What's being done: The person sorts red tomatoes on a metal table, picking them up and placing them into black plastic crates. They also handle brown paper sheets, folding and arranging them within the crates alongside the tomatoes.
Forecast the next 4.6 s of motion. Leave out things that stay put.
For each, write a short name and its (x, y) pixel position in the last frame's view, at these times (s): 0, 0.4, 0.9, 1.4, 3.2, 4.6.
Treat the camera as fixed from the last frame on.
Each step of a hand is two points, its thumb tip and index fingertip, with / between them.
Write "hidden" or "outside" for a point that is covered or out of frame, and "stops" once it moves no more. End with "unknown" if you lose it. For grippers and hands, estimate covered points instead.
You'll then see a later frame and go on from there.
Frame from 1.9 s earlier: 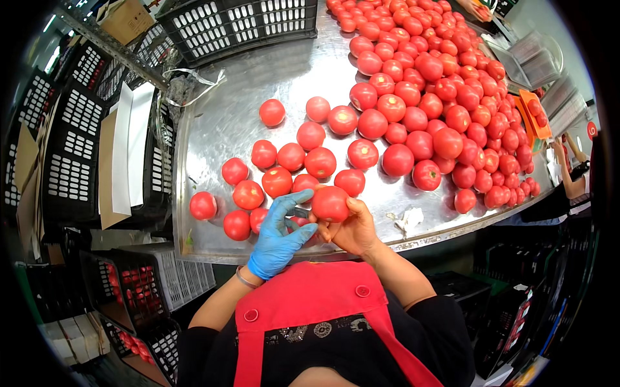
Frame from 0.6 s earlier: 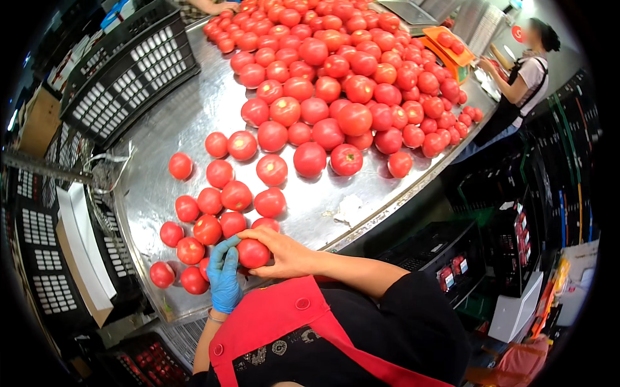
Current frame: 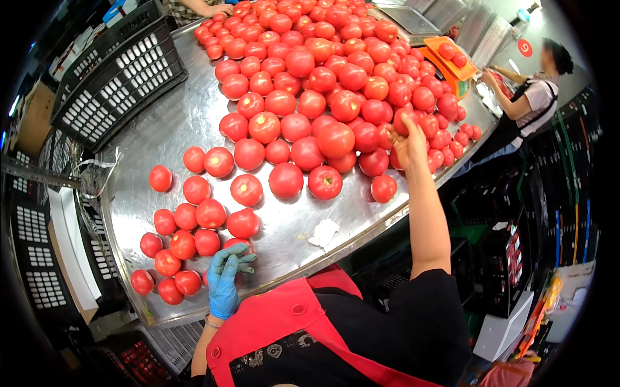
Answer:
red tomato: (246, 190) (246, 190) (245, 192) (256, 222) hidden hidden
red tomato: (219, 162) (219, 162) (219, 162) (219, 162) (221, 161) (242, 263)
left hand: (232, 257)/(239, 249) (239, 264)/(245, 254) (237, 262)/(237, 250) (252, 229)/(239, 203) (228, 178)/(217, 143) (244, 265)/(230, 240)
right hand: (404, 115)/(403, 114) (374, 79)/(361, 69) (258, 197)/(234, 181) (275, 203)/(266, 219) (420, 140)/(417, 133) (260, 280)/(232, 247)

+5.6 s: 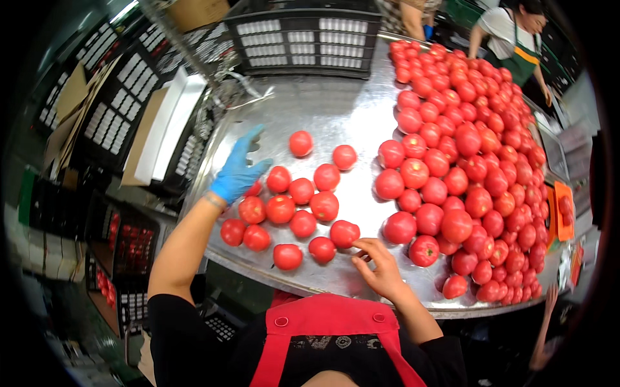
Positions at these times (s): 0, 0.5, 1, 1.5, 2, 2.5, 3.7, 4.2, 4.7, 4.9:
red tomato: (344, 157) (343, 158) (370, 231) (390, 227) (385, 233) (386, 263) (377, 292) (382, 289) (375, 296) (400, 294)
red tomato: (300, 143) (300, 143) (300, 143) (294, 146) (313, 156) (348, 218) (379, 251) (381, 255) (377, 265) (403, 258)
left hand: (268, 162)/(259, 131) (344, 171)/(354, 151) (368, 205)/(373, 216) (297, 148)/(299, 129) (317, 155)/(315, 137) (340, 189)/(368, 218) (376, 234)/(383, 239) (384, 253)/(389, 236) (387, 258)/(389, 246) (382, 248)/(388, 238)
right hand: (355, 261)/(356, 244) (372, 264)/(374, 252) (363, 248)/(384, 213) (414, 224)/(387, 219) (382, 248)/(398, 219) (400, 258)/(387, 240) (397, 257)/(365, 261) (402, 258)/(372, 257) (394, 265)/(367, 268) (421, 266)/(398, 265)

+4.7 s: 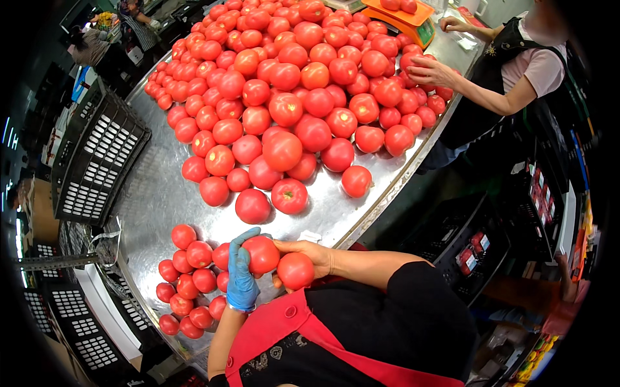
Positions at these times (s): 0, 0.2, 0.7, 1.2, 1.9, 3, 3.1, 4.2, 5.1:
red tomato: (295, 270) (305, 250) (366, 178) (412, 127) (426, 86) hidden hidden hidden hidden
red tomato: (260, 254) (270, 228) (353, 140) (415, 95) hidden hidden hidden hidden hidden
red tomato: (184, 236) (184, 236) (184, 236) (184, 236) (184, 236) (184, 236) (184, 236) (242, 254) (399, 165)
left hand: (244, 251)/(252, 232) (236, 247)/(246, 228) (274, 256)/(285, 250) (270, 258)/(283, 255) (270, 256)/(285, 255) (186, 247)/(170, 236) (189, 241)/(172, 230) (211, 257)/(246, 259) (220, 262)/(198, 243)
right hand: (277, 236)/(260, 263) (293, 214)/(270, 238) (376, 147)/(347, 140) (431, 108)/(414, 99) (417, 87)/(438, 75) (345, 117)/(349, 89) (331, 131)/(331, 103) (243, 267)/(226, 235) (392, 161)/(404, 151)

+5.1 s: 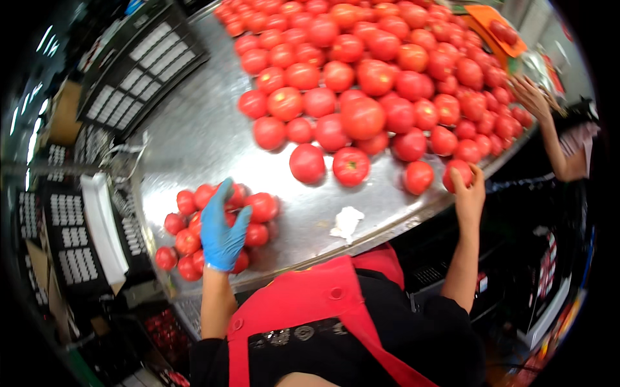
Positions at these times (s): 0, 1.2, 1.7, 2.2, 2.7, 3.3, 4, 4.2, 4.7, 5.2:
red tomato: (458, 176) (445, 170) stops
red tomato: (232, 195) (307, 207) (321, 200) (313, 217) (304, 217) (446, 112) stops
red tomato: (261, 207) (261, 207) (268, 178) (268, 176) (268, 176) (268, 176) (258, 180) (269, 188) (299, 200) (322, 207)
left hand: (251, 212)/(232, 186) (263, 205)/(259, 191) (276, 195)/(263, 162) (325, 231)/(310, 192) (273, 200)/(304, 204) (271, 189)/(258, 167) (266, 185)/(250, 169) (240, 180)/(275, 181) (266, 200)/(290, 222) (283, 211)/(289, 218)
right hand: (453, 170)/(465, 165) (316, 201)/(300, 192) (341, 178)/(308, 200) (333, 192)/(313, 229) (306, 248)/(310, 195) (429, 118)/(462, 101) (408, 138)/(428, 113) (334, 192)/(340, 152) (319, 192)/(300, 184) (320, 217)/(320, 191)

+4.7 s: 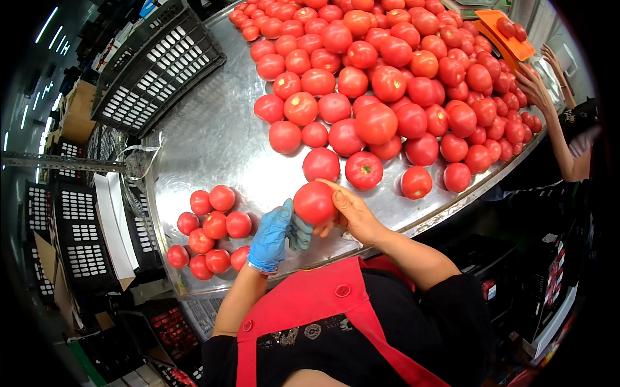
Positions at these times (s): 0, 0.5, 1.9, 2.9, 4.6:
red tomato: (315, 202) (337, 210) (504, 105) hidden hidden
red tomato: hidden hidden (280, 216) (301, 222) (475, 150)
left hand: (282, 201)/(305, 224) (299, 212)/(304, 220) (275, 210)/(282, 200) (281, 211)/(304, 210) (235, 201)/(221, 182)
right hand: (336, 195)/(316, 187) (335, 219)/(336, 194) (495, 94)/(506, 87) (317, 206)/(305, 211) (481, 116)/(489, 108)

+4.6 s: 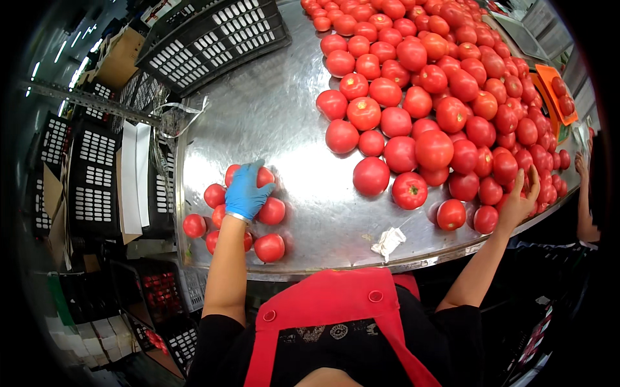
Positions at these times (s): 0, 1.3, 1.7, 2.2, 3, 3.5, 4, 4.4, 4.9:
red tomato: (262, 178) (348, 206) (378, 200) (521, 165) hidden hidden hidden hidden hidden
red tomato: (270, 210) hidden (274, 211) (293, 213) (324, 216) (344, 216) (357, 209) (354, 212) (350, 215)
red tomato: (234, 176) (234, 176) (234, 176) (234, 176) (234, 176) (234, 176) (236, 177) (301, 197) (344, 236)
left hand: (272, 185)/(263, 162) (298, 204)/(291, 186) (282, 220)/(278, 192) (299, 227)/(297, 195) (300, 195)/(337, 206) (328, 217)/(339, 244) (241, 178)/(229, 158) (303, 211)/(302, 183) (347, 242)/(346, 198)
right hand: (523, 171)/(531, 165) (371, 196)/(344, 200) (388, 202)/(376, 189) (507, 163)/(535, 160) (360, 233)/(358, 198) (366, 203)/(343, 214) (374, 196)/(346, 206) (371, 198)/(343, 210) (368, 200)/(337, 215)

